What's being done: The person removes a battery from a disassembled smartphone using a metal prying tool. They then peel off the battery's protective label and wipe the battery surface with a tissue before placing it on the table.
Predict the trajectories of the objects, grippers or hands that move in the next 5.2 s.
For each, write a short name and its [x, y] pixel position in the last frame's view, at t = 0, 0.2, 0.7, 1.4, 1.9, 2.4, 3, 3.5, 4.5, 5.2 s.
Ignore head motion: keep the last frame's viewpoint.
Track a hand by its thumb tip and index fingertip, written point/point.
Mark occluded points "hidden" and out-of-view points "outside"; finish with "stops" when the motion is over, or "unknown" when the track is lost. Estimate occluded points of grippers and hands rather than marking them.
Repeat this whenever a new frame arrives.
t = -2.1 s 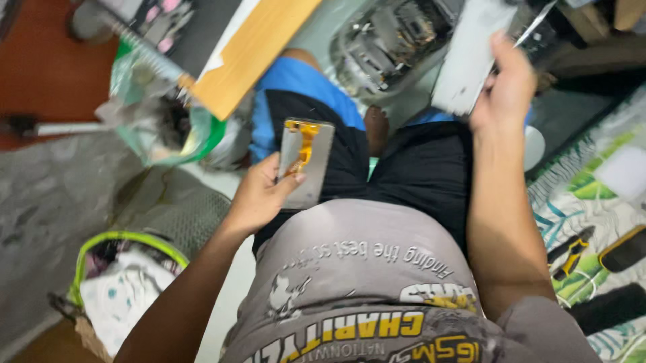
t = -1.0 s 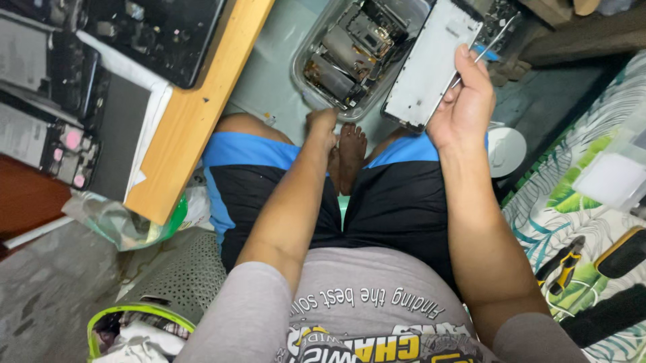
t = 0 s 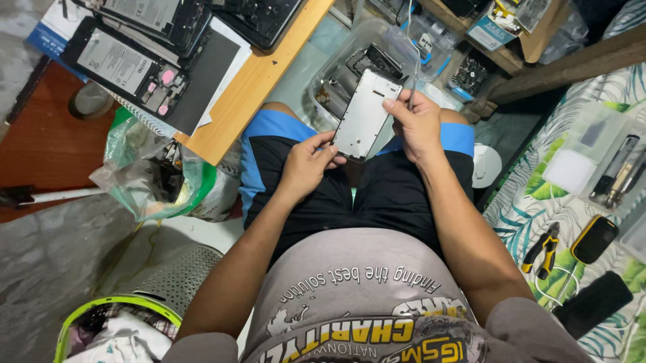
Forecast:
silver phone midframe with black rim: [366, 114] [365, 116] [360, 126] [252, 171] [113, 177] hidden hidden hidden hidden hidden
thin metal prying tool: [414, 86] [411, 95] [400, 90] [388, 99] [383, 92] [381, 94] [382, 93] [380, 92] [379, 93] [379, 98]
black opened smartphone with white-labelled battery: [125, 68] [125, 68] [125, 68] [125, 68] [125, 68] [125, 68] [125, 68] [125, 68] [108, 81] [159, 123]
left hand: [334, 147]/[339, 134] [325, 139]/[330, 135] [320, 146]/[317, 137] [206, 192]/[197, 175] [90, 220]/[78, 210] [275, 230]/[284, 217] [377, 220]/[382, 209] [314, 194]/[303, 182] [129, 112]/[113, 113] [155, 173]/[154, 149]
right hand: [387, 103]/[392, 102] [385, 110]/[387, 97] [385, 108]/[377, 104] [371, 103]/[370, 102] [368, 107]/[367, 106] [369, 106]/[366, 106] [368, 105]/[366, 105] [369, 105]/[366, 106] [368, 105]/[365, 106] [366, 108]/[366, 114]

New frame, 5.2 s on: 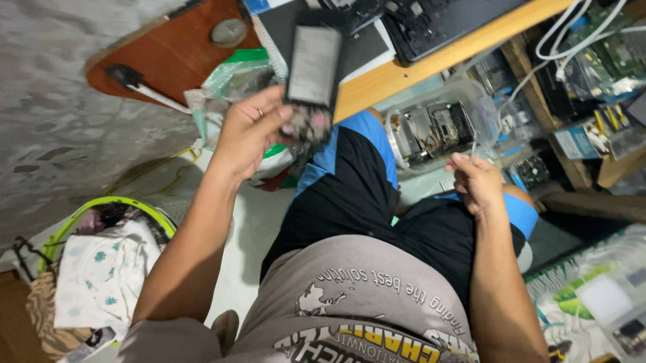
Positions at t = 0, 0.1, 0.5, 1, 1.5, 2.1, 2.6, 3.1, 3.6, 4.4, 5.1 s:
thin metal prying tool: [472, 153] [475, 155] [491, 164] [469, 167] [469, 170] [451, 168] [446, 171] [449, 170] [451, 168] stops
black opened smartphone with white-labelled battery: [314, 76] [352, 105] [435, 155] [452, 124] [446, 136] [443, 134] [445, 137] [449, 136] [453, 134] [453, 145] [438, 135]
left hand: [289, 112]/[296, 93] [315, 132]/[325, 112] [390, 152]/[403, 145] [427, 151]/[427, 141] [425, 160]/[425, 151] [426, 148]/[422, 153] [424, 139]/[418, 154] [423, 135]/[427, 151] [425, 140]/[439, 139] [434, 167]/[429, 130] [431, 146]/[441, 132]
right hand: [456, 156]/[452, 160] [456, 156]/[449, 164] [468, 166]/[459, 170] [440, 172]/[448, 167] [455, 166]/[450, 170] [430, 175]/[434, 180] [424, 181]/[429, 183] [426, 180]/[432, 183] [435, 175]/[434, 178] [438, 174]/[420, 179] [432, 169]/[425, 175]

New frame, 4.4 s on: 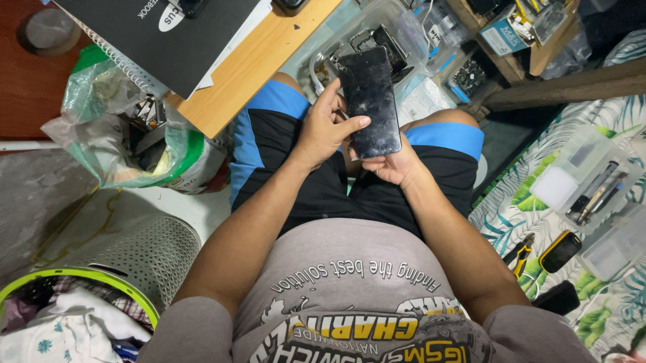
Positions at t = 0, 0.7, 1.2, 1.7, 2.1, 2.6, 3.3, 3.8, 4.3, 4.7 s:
thin metal prying tool: [382, 112] [381, 109] [394, 96] [401, 124] [402, 124] [407, 110] [395, 116] [383, 123] [375, 135] [373, 139]
black opened smartphone with white-labelled battery: [369, 103] [343, 102] [338, 102] [335, 100] [341, 102] [346, 104] [348, 107] [343, 103] [333, 98] [334, 96]
left hand: [365, 121]/[346, 78] [351, 105]/[359, 78] [304, 75]/[364, 81] [298, 75]/[360, 79] [307, 74]/[370, 82] [313, 74]/[374, 86] [316, 76]/[377, 90] [308, 72]/[370, 83] [297, 71]/[360, 76] [299, 71]/[359, 76]
right hand: [374, 122]/[358, 134] [365, 121]/[361, 129] [396, 113]/[382, 109] [401, 123]/[405, 117] [401, 122]/[405, 113] [402, 129]/[400, 112] [402, 127]/[403, 111] [402, 138]/[391, 124] [392, 146]/[384, 136] [396, 158]/[383, 140]

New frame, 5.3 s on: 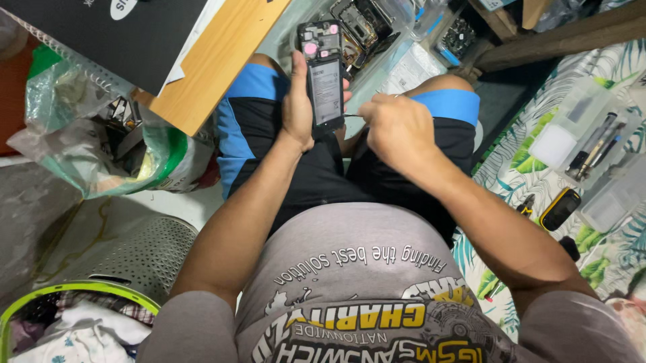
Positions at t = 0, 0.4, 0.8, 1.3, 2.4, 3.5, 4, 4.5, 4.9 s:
left hand: [292, 58]/[338, 69] [289, 55]/[339, 66] [275, 53]/[338, 56] [276, 52]/[340, 55] [274, 53]/[337, 59] [273, 51]/[336, 57] [271, 56]/[333, 62] [282, 56]/[342, 69] [278, 53]/[339, 64]
right hand: [371, 126]/[367, 124] [372, 119]/[362, 117] [380, 120]/[366, 113] [369, 123]/[364, 115] [365, 121]/[357, 117] [357, 124]/[353, 119] [367, 129]/[355, 119] [367, 120]/[356, 117] [358, 120]/[353, 117]

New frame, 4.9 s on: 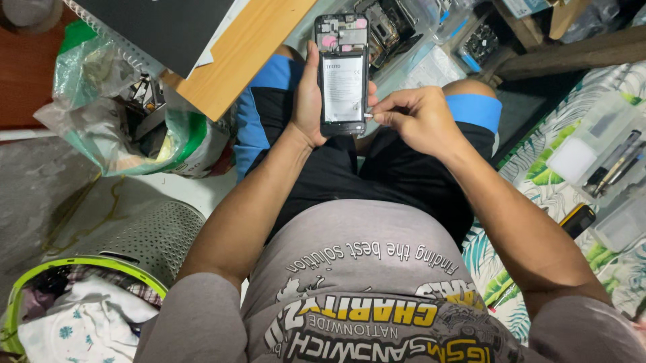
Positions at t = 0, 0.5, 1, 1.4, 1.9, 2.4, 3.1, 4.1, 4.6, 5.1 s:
thin metal prying tool: [370, 116] [368, 117] [372, 113] [378, 100] [374, 98] [369, 98] [370, 106] [377, 92] [376, 92] [376, 100]
black opened smartphone with white-labelled battery: [342, 76] [342, 75] [341, 75] [342, 75] [342, 73] [338, 74] [341, 77] [350, 77] [349, 81] [352, 85]
left hand: [306, 45]/[366, 60] [304, 44]/[362, 61] [305, 46]/[361, 62] [307, 47]/[364, 60] [308, 50]/[362, 59] [303, 52]/[360, 61] [305, 47]/[362, 58] [318, 51]/[366, 63] [316, 54]/[368, 68] [321, 52]/[381, 69]
right hand: [379, 117]/[375, 113] [376, 119]/[374, 114] [385, 116]/[382, 116] [394, 110]/[388, 106] [390, 115]/[385, 106] [384, 100]/[375, 95] [377, 110]/[374, 106] [388, 102]/[383, 95] [389, 95]/[380, 89] [394, 103]/[383, 99]

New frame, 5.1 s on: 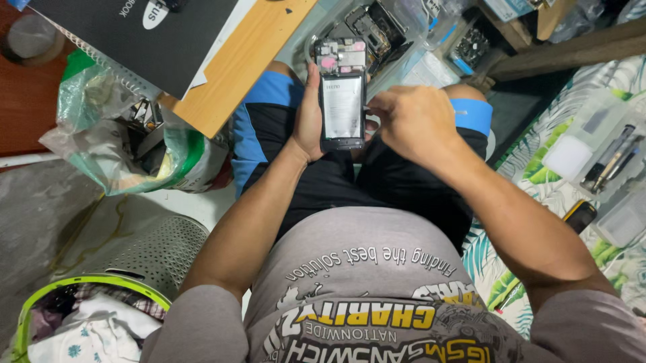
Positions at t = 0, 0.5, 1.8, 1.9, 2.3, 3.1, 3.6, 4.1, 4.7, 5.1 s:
thin metal prying tool: [366, 108] [366, 109] [373, 90] [373, 89] [374, 95] [366, 91] [369, 90] [371, 96] [372, 104] [373, 88]
left hand: [309, 65]/[369, 78] [308, 65]/[369, 83] [312, 70]/[366, 85] [313, 71]/[366, 85] [322, 74]/[366, 92] [304, 65]/[368, 77] [301, 67]/[365, 77] [318, 70]/[374, 93] [315, 68]/[374, 91] [305, 64]/[366, 75]
right hand: [384, 110]/[372, 107] [377, 111]/[371, 110] [390, 101]/[381, 95] [388, 102]/[382, 94] [387, 96]/[377, 90] [376, 93]/[375, 92] [385, 101]/[382, 93] [389, 116]/[385, 108] [379, 107]/[379, 104] [400, 95]/[380, 83]

